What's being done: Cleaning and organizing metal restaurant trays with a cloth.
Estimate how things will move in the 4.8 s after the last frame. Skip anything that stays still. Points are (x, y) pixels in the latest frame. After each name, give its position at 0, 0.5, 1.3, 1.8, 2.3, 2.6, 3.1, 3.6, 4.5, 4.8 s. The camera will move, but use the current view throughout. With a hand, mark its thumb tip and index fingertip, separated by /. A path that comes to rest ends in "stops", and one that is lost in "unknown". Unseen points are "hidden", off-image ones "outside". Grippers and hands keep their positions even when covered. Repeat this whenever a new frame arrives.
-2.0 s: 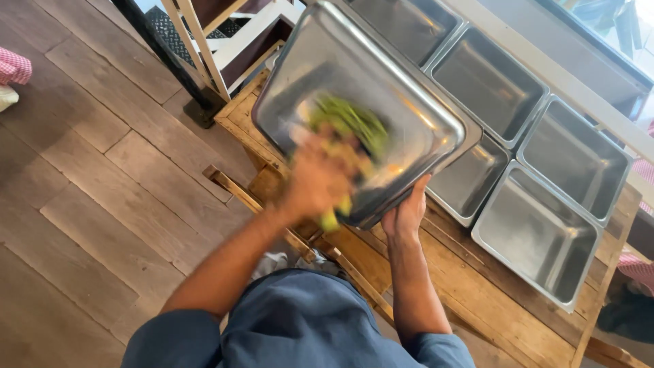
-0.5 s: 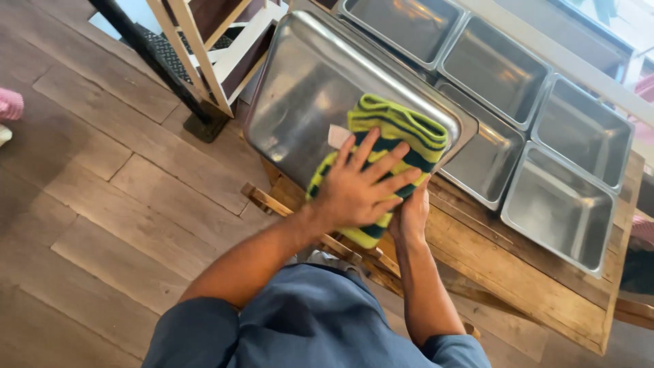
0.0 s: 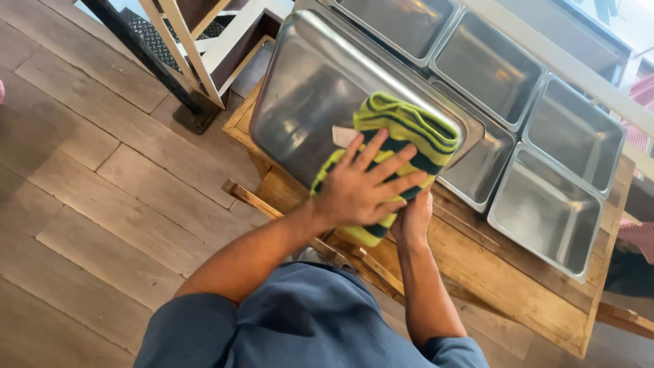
green and yellow striped cloth: (391, 158) (402, 164) (311, 83) (273, 138) (355, 220) (371, 193) (371, 193) (371, 193) hidden hidden
stainless steel tray: (360, 118) (381, 114) (367, 125) (430, 115) (557, 173) (554, 179) (390, 228) (189, 275) (62, 191) (16, 140)
left hand: (404, 197)/(419, 166) (409, 200)/(422, 169) (337, 102)/(343, 79) (247, 124)/(258, 123) (354, 199)/(359, 198) (346, 163)/(342, 154) (274, 210)/(280, 197) (103, 270)/(120, 235) outside outside
right hand: (434, 175)/(408, 159) (457, 163)/(427, 150) (427, 171)/(400, 170) (504, 186)/(491, 161) (596, 275)/(579, 233) (618, 266)/(592, 228) (507, 220)/(475, 229) (239, 226)/(233, 207) (134, 140)/(125, 130) (89, 98)/(78, 86)

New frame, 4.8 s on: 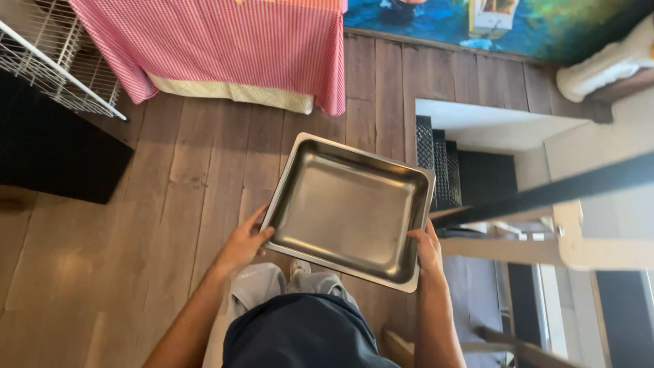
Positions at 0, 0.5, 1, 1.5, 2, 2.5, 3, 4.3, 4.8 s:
stainless steel tray: (349, 211) (315, 127) (282, 10) outside outside outside outside outside outside
left hand: (271, 228)/(268, 206) (248, 149)/(249, 144) (216, 38)/(216, 34) outside outside outside outside outside outside
right hand: (412, 233)/(413, 214) (379, 124)/(382, 118) (342, 30)/(347, 24) outside outside outside outside outside outside

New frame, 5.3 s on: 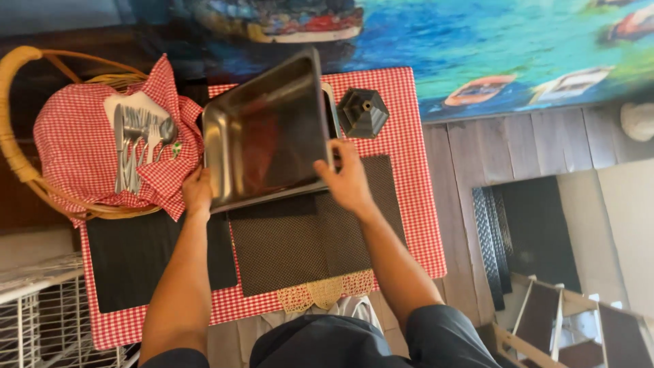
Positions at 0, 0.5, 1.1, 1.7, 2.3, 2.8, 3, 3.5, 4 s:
stainless steel tray: (266, 135) (270, 135) (270, 136) (269, 139) (270, 138) (386, 205) (380, 224) (367, 242) (314, 226)
stainless steel tray: hidden hidden hidden hidden hidden (271, 141) (272, 140) (254, 119) (274, 158)
left hand: (206, 168)/(203, 164) (209, 168)/(198, 163) (217, 171)/(201, 159) (216, 172)/(199, 162) (212, 173)/(203, 162) (227, 172)/(212, 169) (225, 173)/(218, 170) (200, 158)/(199, 152) (211, 200)/(211, 194)
right hand: (318, 164)/(328, 144) (330, 160)/(336, 150) (339, 146)/(344, 143) (336, 146)/(344, 133) (338, 149)/(339, 130) (448, 248)/(445, 224) (443, 261)/(441, 240) (430, 268)/(426, 245) (360, 208)/(358, 192)

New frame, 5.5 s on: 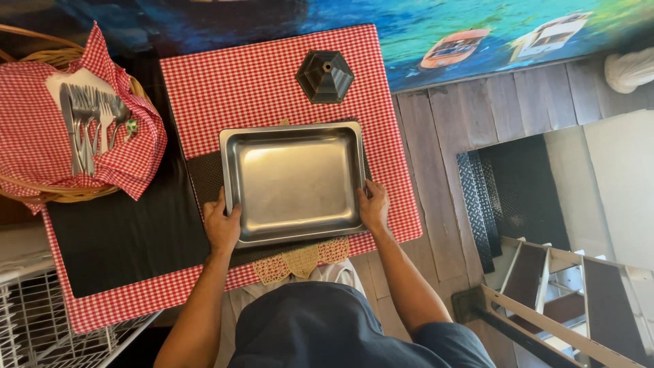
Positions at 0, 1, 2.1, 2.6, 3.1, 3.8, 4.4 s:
stainless steel tray: (294, 184) (251, 126) (213, 91) (213, 91) (213, 91) hidden hidden
left hand: (239, 206)/(223, 187) (224, 178)/(221, 179) (217, 182)/(208, 172) (244, 241)/(250, 236) (238, 320)/(245, 314) outside outside
right hand: (359, 189)/(367, 180) (351, 170)/(349, 153) (339, 180)/(343, 168) (315, 251)/(310, 247) (267, 358)/(266, 350) outside outside

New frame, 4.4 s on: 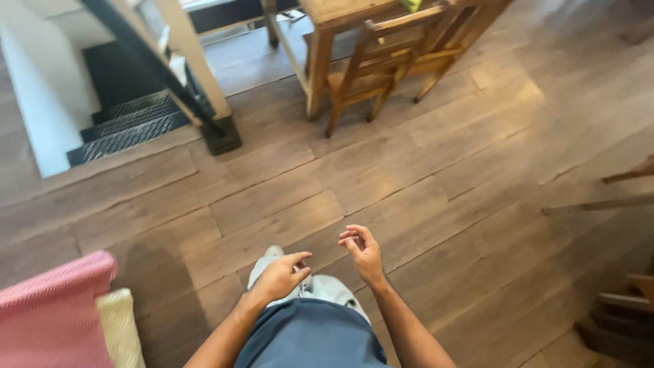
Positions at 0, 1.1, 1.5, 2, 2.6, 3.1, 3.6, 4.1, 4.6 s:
green and yellow striped cloth: (412, 4) (412, 4) (412, 4) outside (356, 26) (321, 47) (343, 43) (308, 23) (354, 34)
left hand: (308, 271)/(311, 255) (364, 80)/(364, 76) outside outside outside (309, 30)/(317, 18) (340, 24)/(346, 20) (338, 2)/(331, 0) (363, 5)/(356, 7)
right hand: (348, 239)/(347, 228) (407, 72)/(404, 67) outside outside outside outside (354, 3)/(349, 0) outside outside

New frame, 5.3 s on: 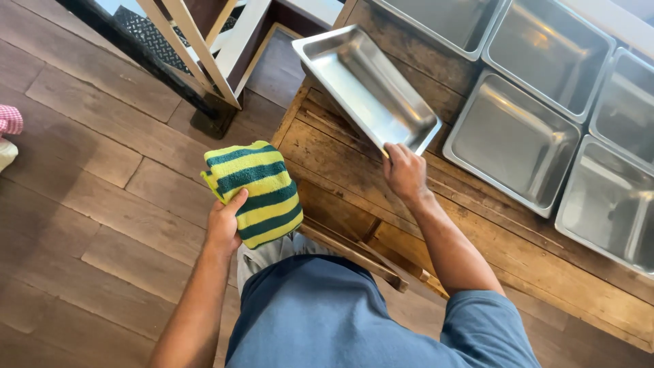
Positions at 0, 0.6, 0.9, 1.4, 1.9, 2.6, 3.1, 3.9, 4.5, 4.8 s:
green and yellow striped cloth: (255, 192) (264, 194) (268, 199) (266, 202) (361, 187) (340, 81) (416, 180) (364, 114) (421, 170) (358, 107)
stainless steel tray: (368, 92) (370, 114) (367, 123) (375, 122) (338, 120) (379, 157) (343, 122) (383, 164) (345, 121) (375, 157)
left hand: (244, 191)/(250, 182) (254, 196)/(259, 183) (258, 202)/(264, 189) (242, 195)/(259, 183) (367, 234)/(366, 200) (319, 66)/(314, 48) (414, 213)/(411, 168) (356, 105)/(354, 87) (421, 179)/(421, 148) (338, 91)/(343, 73)
right hand: (384, 155)/(385, 147) (435, 149)/(430, 151) (432, 155)/(428, 158) (452, 171)/(443, 176) (449, 167)/(414, 173) (473, 184)/(430, 173) (468, 186)/(426, 169) (467, 187)/(419, 176) (472, 150)/(414, 127) (475, 161)/(410, 143)

